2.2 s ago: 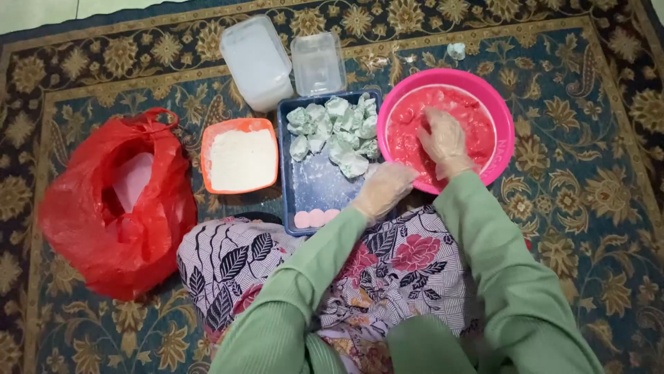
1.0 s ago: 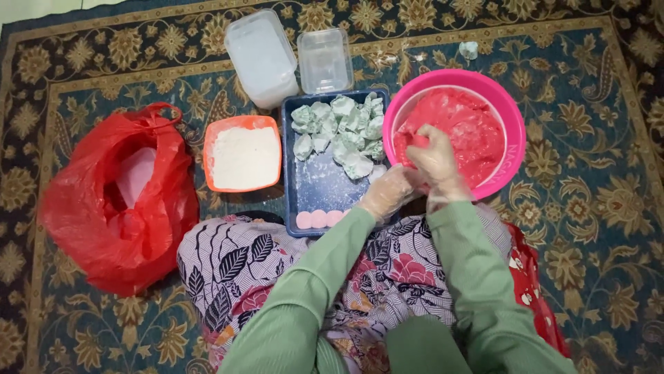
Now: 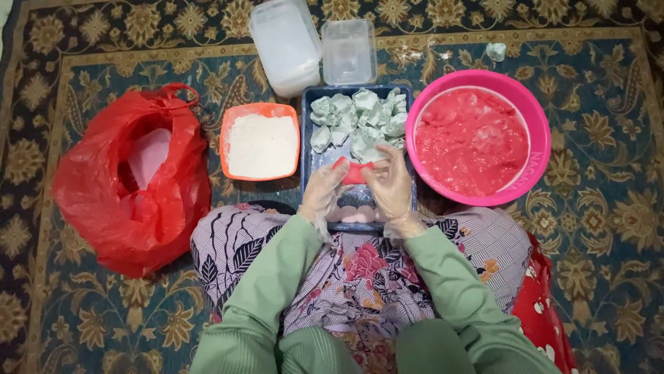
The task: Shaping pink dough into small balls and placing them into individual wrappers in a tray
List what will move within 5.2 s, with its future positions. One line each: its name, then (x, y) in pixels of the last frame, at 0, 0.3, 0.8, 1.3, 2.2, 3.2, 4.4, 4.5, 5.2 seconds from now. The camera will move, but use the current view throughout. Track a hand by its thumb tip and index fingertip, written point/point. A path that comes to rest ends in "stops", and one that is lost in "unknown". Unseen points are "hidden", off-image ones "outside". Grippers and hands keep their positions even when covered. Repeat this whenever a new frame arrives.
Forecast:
small piece of pink dough: (355, 172) (344, 167) (350, 176) (340, 169) (355, 177) (363, 179) (361, 172) stops
left hand: (348, 162)/(353, 168) (352, 169)/(351, 163) (362, 185)/(357, 177) (343, 164)/(345, 164) (337, 176)/(353, 173) (364, 180)/(364, 172) (351, 166)/(360, 164) (357, 175)/(358, 165) (357, 180)/(360, 167)
right hand: (362, 167)/(382, 142) (376, 170)/(380, 138) (355, 190)/(357, 178) (405, 151)/(405, 147) (350, 201)/(361, 170) (365, 178)/(371, 170) (384, 161)/(381, 157) (378, 163)/(377, 159) (374, 168)/(379, 163)

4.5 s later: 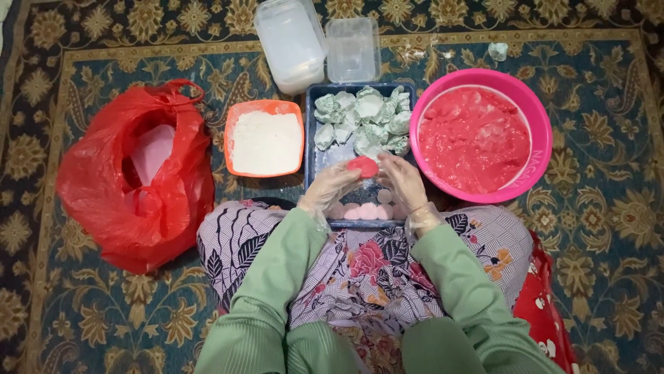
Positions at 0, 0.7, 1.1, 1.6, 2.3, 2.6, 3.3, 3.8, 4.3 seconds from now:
small piece of pink dough: (362, 166) (366, 169) (363, 166) (364, 167) (365, 166) (365, 171) (375, 165) (360, 174) (366, 171)
left hand: (362, 170)/(362, 160) (362, 174)/(364, 163) (350, 162)/(359, 158) (336, 151)/(356, 160) (337, 151)/(373, 158) (346, 152)/(373, 157) (364, 170)/(369, 169) (356, 158)/(373, 160) (370, 169)/(373, 165)
right hand: (382, 159)/(380, 155) (378, 163)/(383, 159) (389, 157)/(386, 154) (382, 164)/(383, 162) (359, 179)/(378, 158) (366, 172)/(374, 157) (394, 156)/(395, 159) (357, 190)/(355, 163) (360, 181)/(367, 167)

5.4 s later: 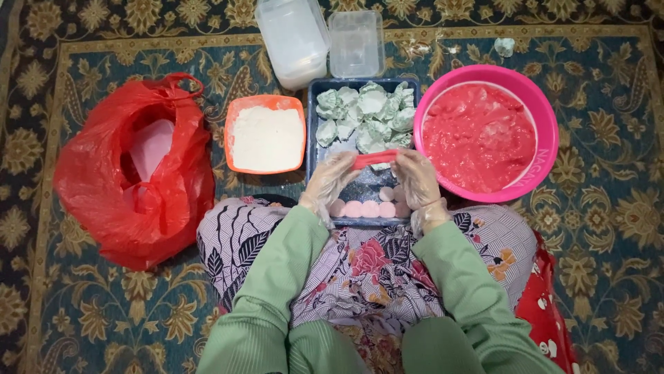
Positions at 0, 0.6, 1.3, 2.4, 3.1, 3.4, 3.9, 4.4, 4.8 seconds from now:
left hand: (351, 158)/(354, 155) (355, 161)/(363, 158) (359, 160)/(354, 158) (371, 164)/(370, 163) (368, 170)/(367, 163) (355, 160)/(355, 155) (359, 160)/(368, 158) (366, 160)/(371, 159) (357, 158)/(357, 161)
right hand: (397, 155)/(400, 149) (364, 172)/(378, 142) (378, 172)/(379, 162) (363, 177)/(377, 151) (369, 170)/(375, 162) (387, 160)/(392, 153) (385, 160)/(383, 148) (356, 183)/(368, 154) (372, 171)/(375, 163)

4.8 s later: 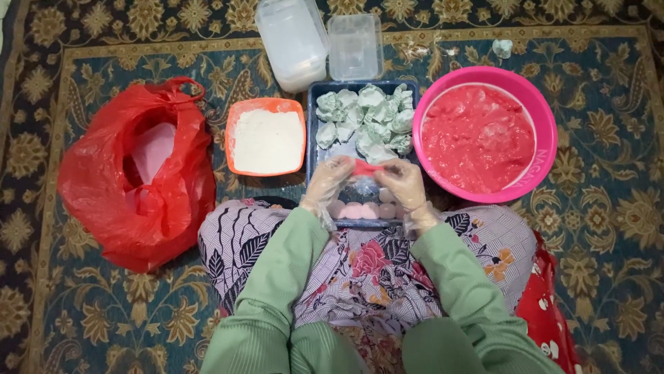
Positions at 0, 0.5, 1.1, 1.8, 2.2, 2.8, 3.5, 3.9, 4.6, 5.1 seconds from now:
small piece of pink dough: (366, 168) (363, 153) (367, 166) (374, 162) (367, 163) (371, 172) (369, 161) (370, 163) (368, 173) (374, 162)
left hand: (355, 159)/(355, 162) (339, 145)/(342, 141) (361, 162)/(370, 160) (355, 156)/(358, 154) (348, 148)/(360, 148) (374, 170)/(371, 168) (349, 152)/(347, 153) (353, 153)/(368, 157) (372, 168)/(366, 171) (353, 153)/(351, 154)
right hand: (371, 172)/(374, 165) (388, 159)/(385, 150) (371, 167)/(382, 146) (390, 160)/(396, 152) (390, 161)/(388, 145) (363, 179)/(369, 167) (386, 159)/(390, 154) (384, 163)/(387, 146) (359, 179)/(367, 166) (392, 161)/(397, 153)

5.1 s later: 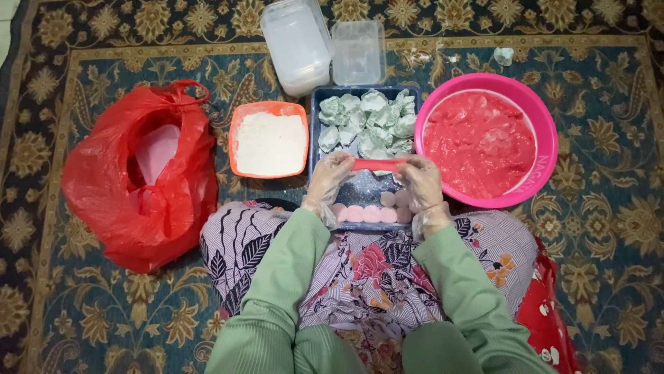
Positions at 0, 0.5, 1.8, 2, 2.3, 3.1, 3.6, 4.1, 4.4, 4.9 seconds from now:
left hand: (356, 156)/(354, 157) (364, 163)/(379, 163) (361, 164)/(356, 160) (359, 160)/(369, 161) (369, 169)/(378, 172) (355, 156)/(354, 159) (364, 165)/(376, 160) (372, 168)/(378, 168) (372, 170)/(370, 171) (352, 159)/(352, 158)
right hand: (395, 164)/(400, 157) (369, 176)/(375, 162) (397, 159)/(399, 154) (396, 161)/(397, 150) (363, 183)/(377, 158) (383, 169)/(390, 160) (388, 168)/(392, 154) (360, 188)/(367, 165) (369, 181)/(375, 171) (397, 163)/(403, 157)

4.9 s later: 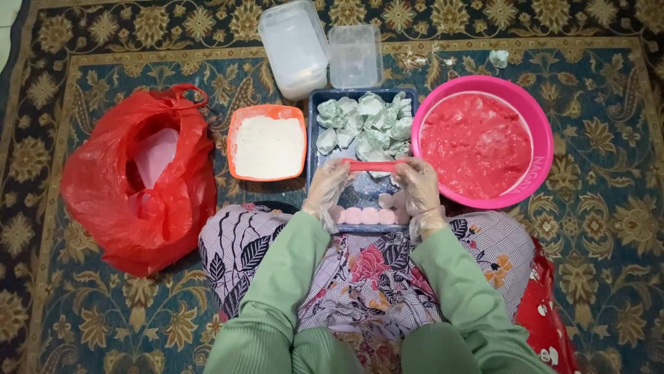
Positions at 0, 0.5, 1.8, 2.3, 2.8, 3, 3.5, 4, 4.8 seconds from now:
left hand: (349, 161)/(349, 160) (373, 175)/(380, 171) (360, 164)/(371, 168) (371, 173)/(372, 171) (359, 162)/(357, 163) (352, 157)/(351, 159) (374, 183)/(375, 167) (368, 169)/(369, 171) (358, 169)/(365, 164)
right hand: (394, 164)/(400, 159) (368, 181)/(373, 161) (382, 173)/(389, 156) (361, 190)/(368, 160) (376, 176)/(381, 166) (386, 169)/(393, 162) (369, 176)/(374, 158) (361, 182)/(367, 171) (392, 166)/(398, 145)

